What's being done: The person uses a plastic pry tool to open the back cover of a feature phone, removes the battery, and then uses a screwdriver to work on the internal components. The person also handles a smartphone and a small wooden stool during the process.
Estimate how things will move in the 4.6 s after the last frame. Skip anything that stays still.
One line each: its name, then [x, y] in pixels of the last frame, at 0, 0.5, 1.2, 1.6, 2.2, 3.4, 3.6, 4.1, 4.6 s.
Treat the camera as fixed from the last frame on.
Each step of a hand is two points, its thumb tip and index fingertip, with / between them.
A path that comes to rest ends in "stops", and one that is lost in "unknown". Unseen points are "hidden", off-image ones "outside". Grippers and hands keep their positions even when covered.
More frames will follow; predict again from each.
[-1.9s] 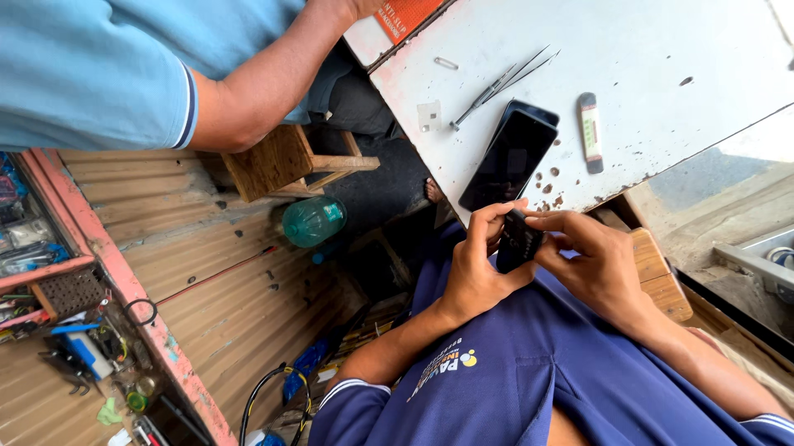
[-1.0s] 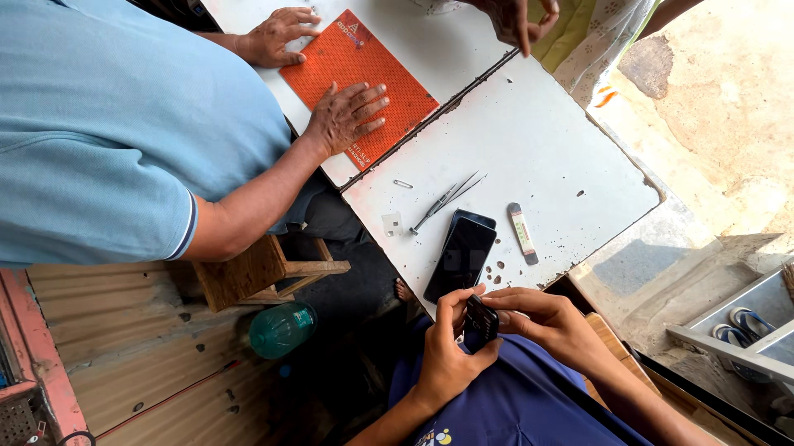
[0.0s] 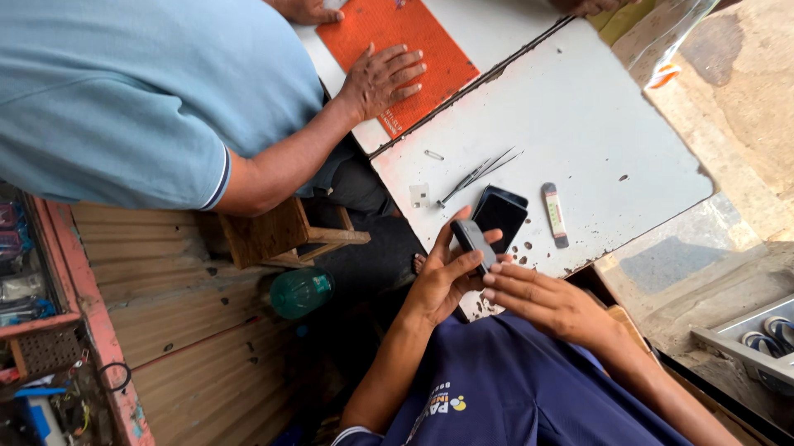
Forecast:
black feature phone: [474, 245] [450, 226] stops
flat pry tool: [555, 214] [553, 205] [576, 224] [547, 256] [534, 263] [528, 259] [520, 258] [505, 278] [523, 263]
left hand: [473, 250]/[463, 207] [431, 220]/[430, 195] [449, 223]/[418, 189] [458, 223]/[421, 189] [456, 221]/[426, 192] [461, 223]/[427, 194] [463, 225]/[426, 194] [465, 227]/[421, 195] [470, 230]/[416, 193]
right hand: [511, 304]/[492, 288] [554, 234]/[568, 208] [543, 240]/[546, 225] [513, 257]/[518, 242] [503, 253]/[511, 243] [504, 261]/[505, 245] [507, 262]/[503, 242] [503, 262]/[499, 250] [502, 257]/[507, 245]

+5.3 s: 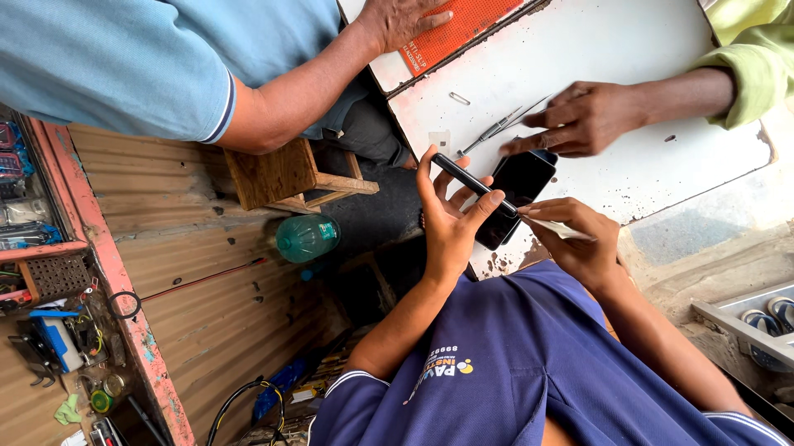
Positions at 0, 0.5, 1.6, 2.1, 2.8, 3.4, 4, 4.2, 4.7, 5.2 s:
black feature phone: [475, 185] [480, 185] [499, 248] [493, 253] [491, 249] [488, 249] [490, 251] stops
flat pry tool: [557, 228] [573, 228] [543, 299] [529, 264] [535, 252] [525, 275] [528, 268] [524, 248] [519, 240] [524, 232]
left hand: [498, 197]/[437, 148] [492, 193]/[444, 151] [515, 259]/[472, 213] [513, 269]/[476, 222] [512, 277]/[475, 212] [517, 284]/[479, 214] [517, 285]/[481, 217] stops
right hand: [528, 224]/[534, 214] [533, 222]/[543, 216] [547, 298]/[538, 283] [528, 290]/[534, 280] [524, 279]/[526, 263] [517, 276]/[520, 264] [513, 269]/[516, 254] [511, 263]/[521, 255] [509, 254]/[520, 247] [509, 244]/[519, 233]

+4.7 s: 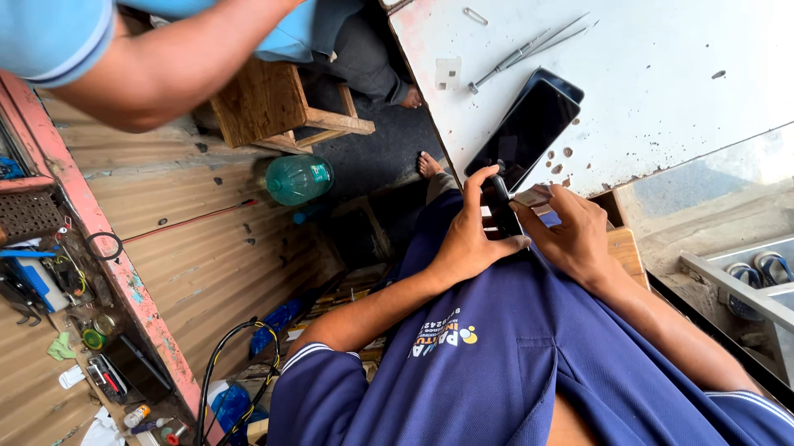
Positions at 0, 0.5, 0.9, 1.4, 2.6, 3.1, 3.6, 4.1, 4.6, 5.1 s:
black feature phone: [502, 207] [504, 210] [506, 211] [508, 214] [530, 220] [538, 217] [540, 219] [543, 218] [543, 220] [549, 224]
flat pry tool: [532, 197] [538, 188] [534, 197] [530, 183] [557, 173] [571, 140] [553, 147] [559, 134] [551, 141] [546, 149]
left hand: [527, 245]/[495, 171] [530, 246]/[498, 170] [531, 248]/[501, 172] [532, 251]/[503, 172] [540, 256]/[539, 173] [544, 253]/[528, 162] [547, 254]/[533, 166] [548, 254]/[536, 169] [547, 257]/[540, 172] [548, 261]/[542, 175]
right hand: [520, 212]/[533, 205] [520, 201]/[532, 189] [521, 201]/[530, 192] [520, 191]/[529, 180] [556, 191]/[565, 180] [564, 185]/[574, 172] [564, 189]/[575, 178] [562, 183]/[574, 172] stops

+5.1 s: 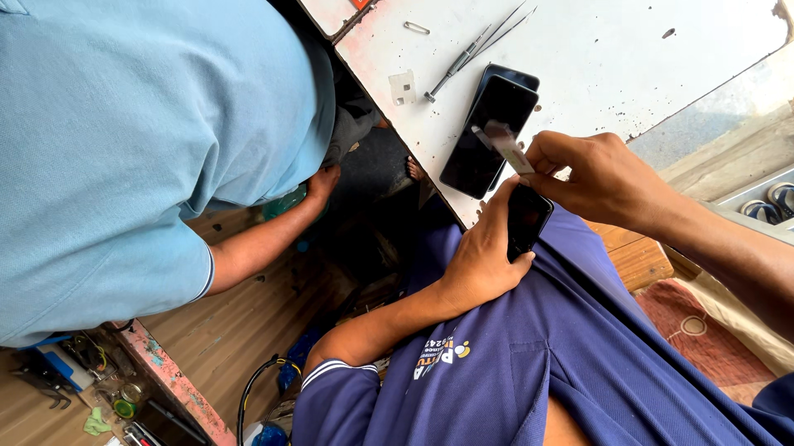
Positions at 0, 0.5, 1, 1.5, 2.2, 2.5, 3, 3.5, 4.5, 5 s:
black feature phone: [527, 221] [498, 198] [466, 157] [471, 157] [475, 157] [476, 159] [465, 160] [456, 162] [475, 169] [477, 172]
flat pry tool: [509, 149] [598, 66] [588, 88] stops
black phone back cover: hidden hidden hidden hidden [480, 154] [485, 151] [477, 148] [516, 118] [574, 81] [574, 81]
black phone battery: hidden hidden hidden hidden hidden hidden hidden [462, 171] [479, 178] [480, 180]
left hand: [533, 256]/[511, 174] [508, 227]/[485, 148] [477, 181]/[433, 114] [490, 184]/[434, 107] [493, 178]/[440, 112] [494, 179]/[439, 113] [476, 182]/[432, 112] [442, 159]/[440, 117] [453, 148]/[472, 116] [452, 150]/[470, 120]
right hand: [525, 179]/[535, 166] [579, 114]/[591, 94] [527, 205]/[516, 163] [512, 209]/[490, 156] [514, 202]/[512, 173] [517, 190]/[522, 169] [509, 201]/[505, 180] [552, 159]/[562, 136] [493, 158]/[488, 149] [492, 155]/[488, 148]

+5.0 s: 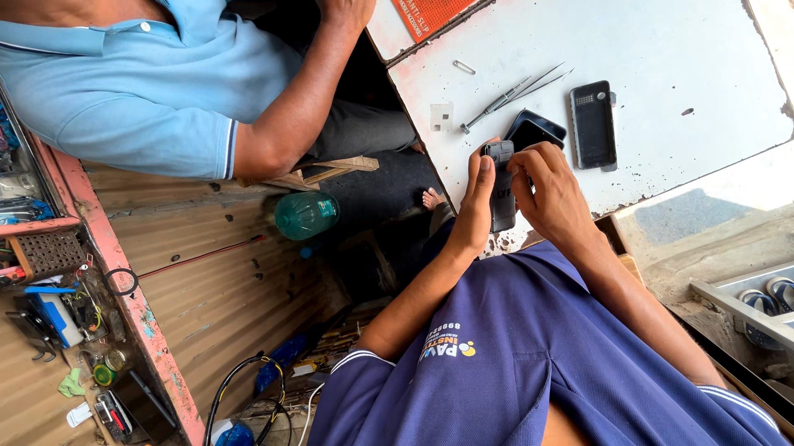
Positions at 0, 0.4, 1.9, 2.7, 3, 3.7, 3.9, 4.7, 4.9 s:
black feature phone: [500, 186] [504, 196] [482, 160] [530, 183] [479, 192] [495, 179] [512, 171] [519, 174] [519, 175]
black phone battery: [501, 195] [506, 204] [595, 136] stops
metal tweezers: [531, 84] [531, 84] [531, 84] [531, 84] [524, 91] [612, 114] [598, 155] [564, 183] [564, 184]
left hand: [480, 160]/[499, 138] [489, 166]/[506, 148] [476, 162]/[464, 126] [524, 176]/[540, 173] [474, 176]/[491, 175] [485, 164]/[497, 162] [505, 154]/[514, 151] [516, 155]/[522, 153] [516, 156]/[521, 154]
right hand: [516, 172]/[513, 165] [519, 176]/[520, 175] [539, 185]/[538, 162] [568, 144]/[558, 136] [559, 84]/[550, 77] [587, 117]/[607, 96] [565, 153]/[583, 139] [534, 160]/[549, 157] [534, 160]/[549, 157]

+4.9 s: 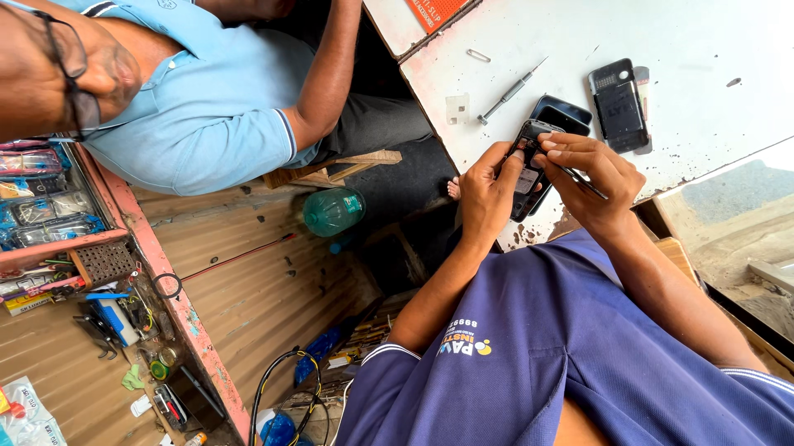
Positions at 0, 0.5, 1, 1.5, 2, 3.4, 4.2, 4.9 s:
black feature phone: [530, 170] [528, 172] [500, 156] [463, 97] [522, 117] [491, 99] stops
metal tweezers: [576, 177] [579, 173] [628, 119] [590, 85] [647, 146] stops
small wooden stool: [672, 261] [672, 261] [672, 261] [672, 261] [672, 261] [713, 336] outside outside
left hand: [519, 153]/[526, 151] [520, 155]/[526, 153] [503, 138]/[513, 132] [493, 95]/[489, 78] [668, 176]/[678, 153] [699, 307]/[670, 266] [791, 312]/[754, 273] outside
right hand: [538, 157]/[552, 153] [539, 157]/[555, 152] [602, 124]/[633, 89] [608, 113]/[612, 99] outside [727, 362]/[693, 357] outside/[758, 411] outside

